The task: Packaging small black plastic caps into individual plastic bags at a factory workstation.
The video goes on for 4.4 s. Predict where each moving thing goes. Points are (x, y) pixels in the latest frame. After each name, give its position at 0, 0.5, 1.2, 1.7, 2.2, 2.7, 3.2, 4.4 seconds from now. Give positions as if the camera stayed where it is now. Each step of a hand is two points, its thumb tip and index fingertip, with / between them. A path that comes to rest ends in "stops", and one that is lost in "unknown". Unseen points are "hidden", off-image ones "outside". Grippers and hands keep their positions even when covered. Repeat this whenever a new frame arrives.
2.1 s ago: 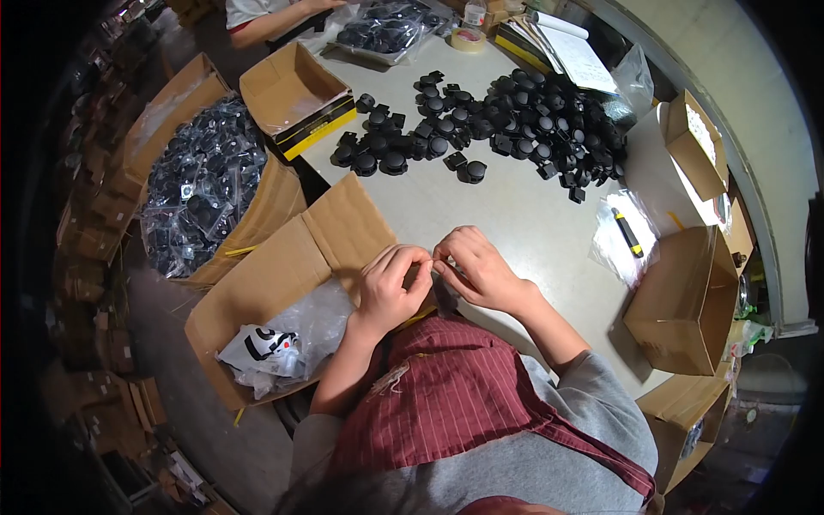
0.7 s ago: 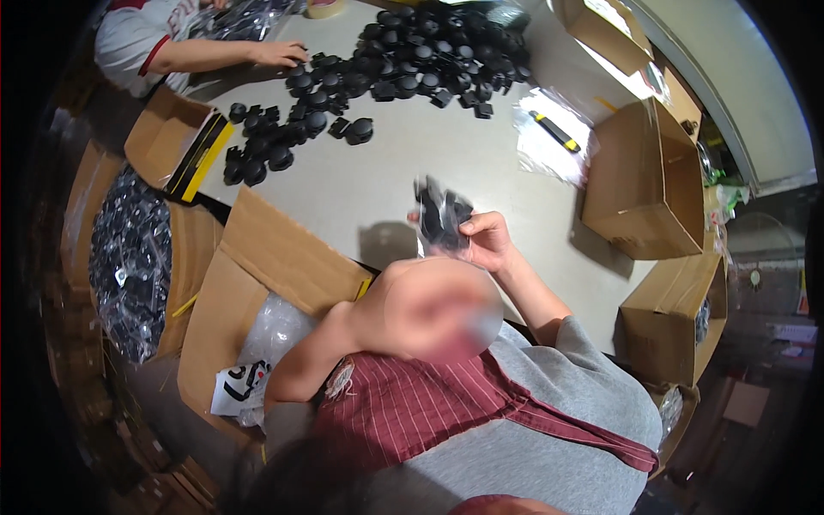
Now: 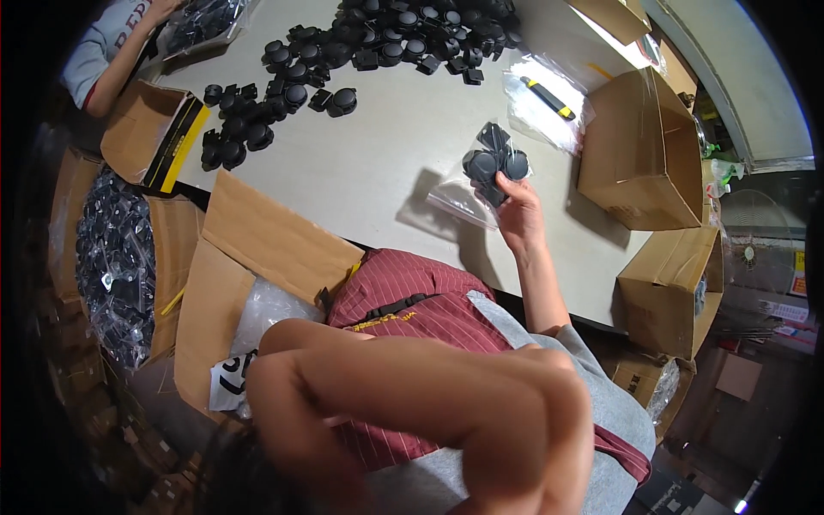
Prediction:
clear zip bag of black caps: (484, 175) (513, 141) (721, 234) hidden hidden hidden hidden hidden
clear zip bag: hidden hidden hidden hidden (520, 113) (473, 124) (356, 198) (338, 231)
left hand: (356, 440)/outside (158, 270)/(169, 304) (366, 185)/(368, 170) (370, 193)/(371, 181) (369, 192)/(375, 183) (381, 193)/(372, 174) (335, 194)/(346, 175) (310, 245)/(296, 230)
right hand: (498, 173)/(488, 158) (544, 136)/(525, 128) (731, 257)/(729, 237) (561, 106)/(566, 104) (540, 114)/(533, 113) (489, 121)/(484, 127) (373, 187)/(360, 161) (372, 215)/(378, 216)

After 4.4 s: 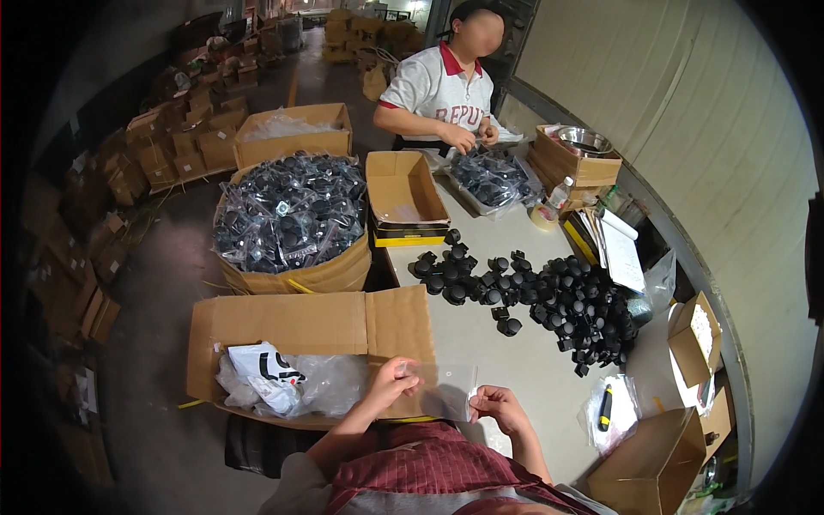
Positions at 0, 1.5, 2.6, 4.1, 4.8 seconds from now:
clear zip bag: (443, 390) (454, 385) (415, 313) (462, 370) (470, 368)
black plastic cap: (507, 323) (507, 323) (505, 321) (498, 401) (485, 398)
left hand: (417, 379)/(417, 364) (446, 389)/(438, 388) (406, 307)/(417, 295) (472, 389)/(475, 384) (477, 391)/(486, 379)
right hand: (473, 401)/(475, 404) (470, 389)/(476, 395) (496, 338)/(514, 315) (488, 410)/(499, 394) (479, 415)/(489, 394)

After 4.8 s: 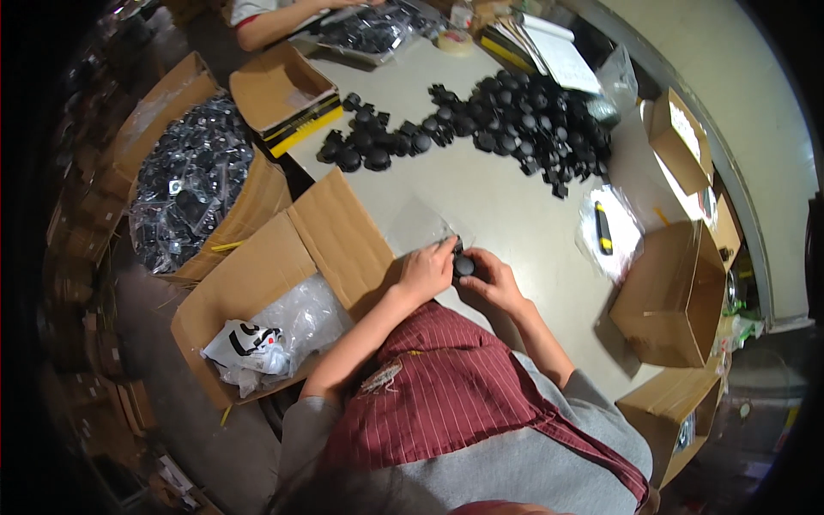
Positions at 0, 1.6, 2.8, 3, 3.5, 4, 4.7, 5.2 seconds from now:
clear zip bag: (431, 234) (423, 221) (411, 226) (405, 230) (406, 223) (405, 222) (407, 224) (410, 226)
black plastic cap: (461, 261) (432, 234) (406, 226) (399, 221) (393, 212) (393, 207) (390, 212) (395, 215)
black plastic cap: hidden hidden hidden hidden hidden hidden (480, 221) (467, 231)
left hand: (450, 256)/(454, 239) (434, 258)/(435, 234) (432, 263)/(425, 258) (427, 269)/(420, 255) (428, 267)/(426, 257) (402, 258)/(399, 251) (416, 265)/(413, 261) (421, 262)/(417, 261)
right hand: (463, 281)/(465, 254) (449, 281)/(439, 263) (426, 268)/(417, 237) (422, 264)/(413, 232) (415, 249)/(416, 216) (434, 269)/(420, 259) (473, 224)/(473, 215) (469, 245)/(479, 234)

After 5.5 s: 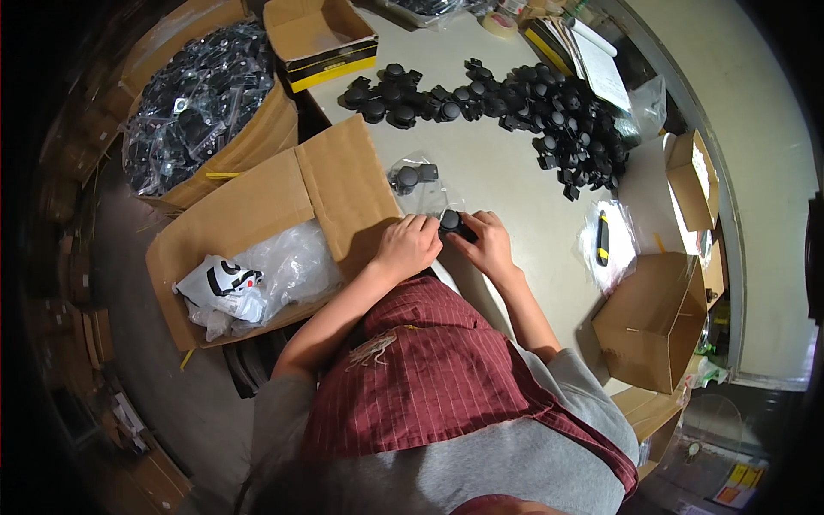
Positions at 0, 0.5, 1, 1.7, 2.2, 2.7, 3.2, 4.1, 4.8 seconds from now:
clear zip bag: (424, 191) (425, 197) (426, 203) (426, 200) (420, 196) (418, 194) (442, 232) (443, 236) (443, 241)
black plastic cap: (455, 224) (442, 210) (444, 218) (437, 207) (429, 205) (426, 199) hidden hidden hidden
left hand: (434, 233)/(429, 231) (438, 242)/(434, 239) (439, 247)/(433, 245) (439, 245)/(434, 242) (436, 247)/(433, 244) (409, 213)/(405, 210) (412, 208)/(406, 205) (442, 227)/(440, 220) (436, 228)/(432, 227)
right hand: (453, 235)/(462, 215) (458, 233)/(456, 215) (461, 247)/(462, 223) (447, 234)/(442, 244) (423, 220)/(443, 237) (455, 219)/(451, 210) (465, 232)/(470, 227) (458, 237)/(461, 231) (447, 240)/(449, 224)

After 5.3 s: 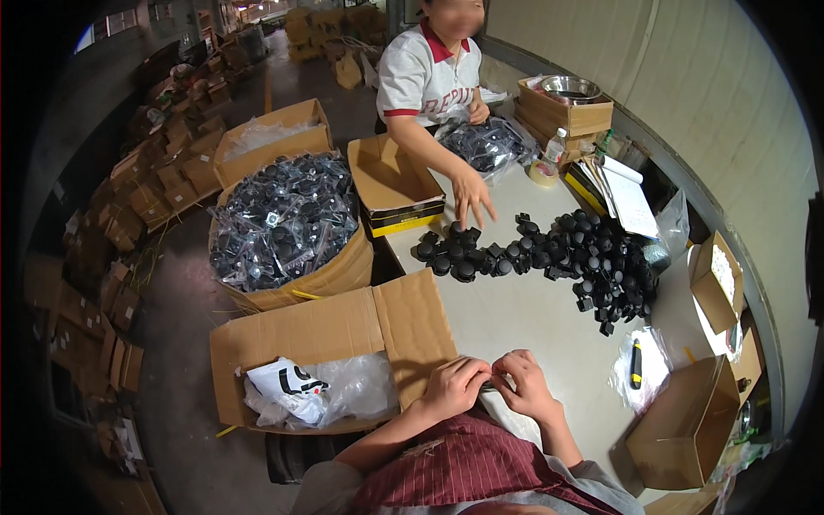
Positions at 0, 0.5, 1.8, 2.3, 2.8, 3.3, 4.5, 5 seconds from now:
clear zip bag: (491, 384) (487, 379) (526, 386) (519, 370) (523, 373) (551, 399) hidden hidden
black plastic cap: hidden hidden hidden (540, 357) (538, 357) (574, 387) hidden hidden
black plastic cap: hidden hidden hidden (528, 376) (526, 377) (552, 402) hidden hidden
left hand: (486, 372)/(485, 372) (469, 359)/(467, 358) (517, 420)/(516, 418) (485, 396)/(489, 373) (516, 387)/(511, 347) (507, 389)/(506, 351) (481, 358)/(479, 332) (488, 368)/(484, 343)
right hand: (496, 381)/(498, 374) (511, 394)/(514, 388) (542, 377)/(528, 371) (549, 366)/(532, 361) (557, 364)/(534, 357) (583, 396)/(572, 381) (663, 458)/(668, 443) (610, 364)/(623, 360)

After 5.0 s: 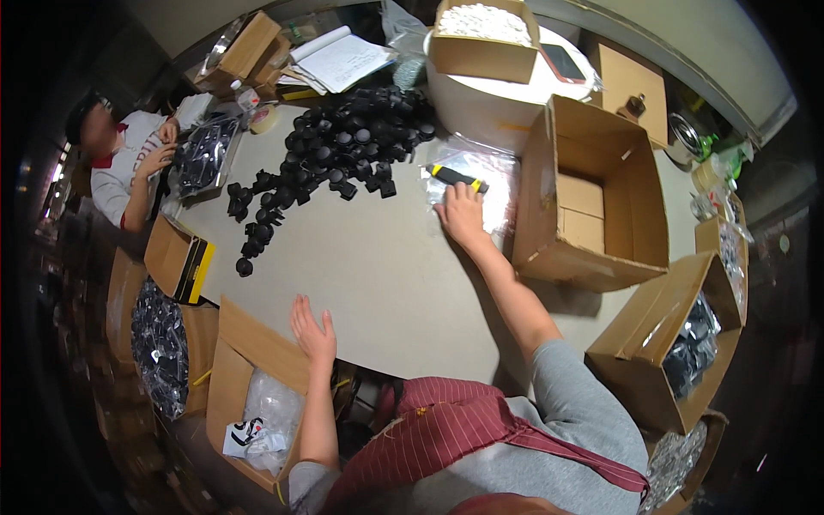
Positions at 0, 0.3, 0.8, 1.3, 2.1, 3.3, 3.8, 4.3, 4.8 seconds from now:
clear zip bag: hidden (454, 204) (446, 224) (407, 333) (349, 347) (342, 312) (332, 317) (329, 330) (318, 318)
left hand: (324, 312)/(303, 297) (325, 314)/(306, 299) (357, 304)/(346, 284) (396, 338)/(405, 312) (317, 355)/(324, 352) (358, 336)/(346, 317) (348, 317)/(336, 293) (327, 314)/(329, 314) (302, 309)/(310, 294)
right hand: (439, 206)/(449, 192) (463, 191)/(463, 192) (447, 228)/(443, 226) (409, 334)/(392, 302) (370, 331)/(371, 330) (367, 296)/(370, 301) (359, 309)/(351, 303) (359, 328)/(350, 330) (342, 296)/(334, 300)

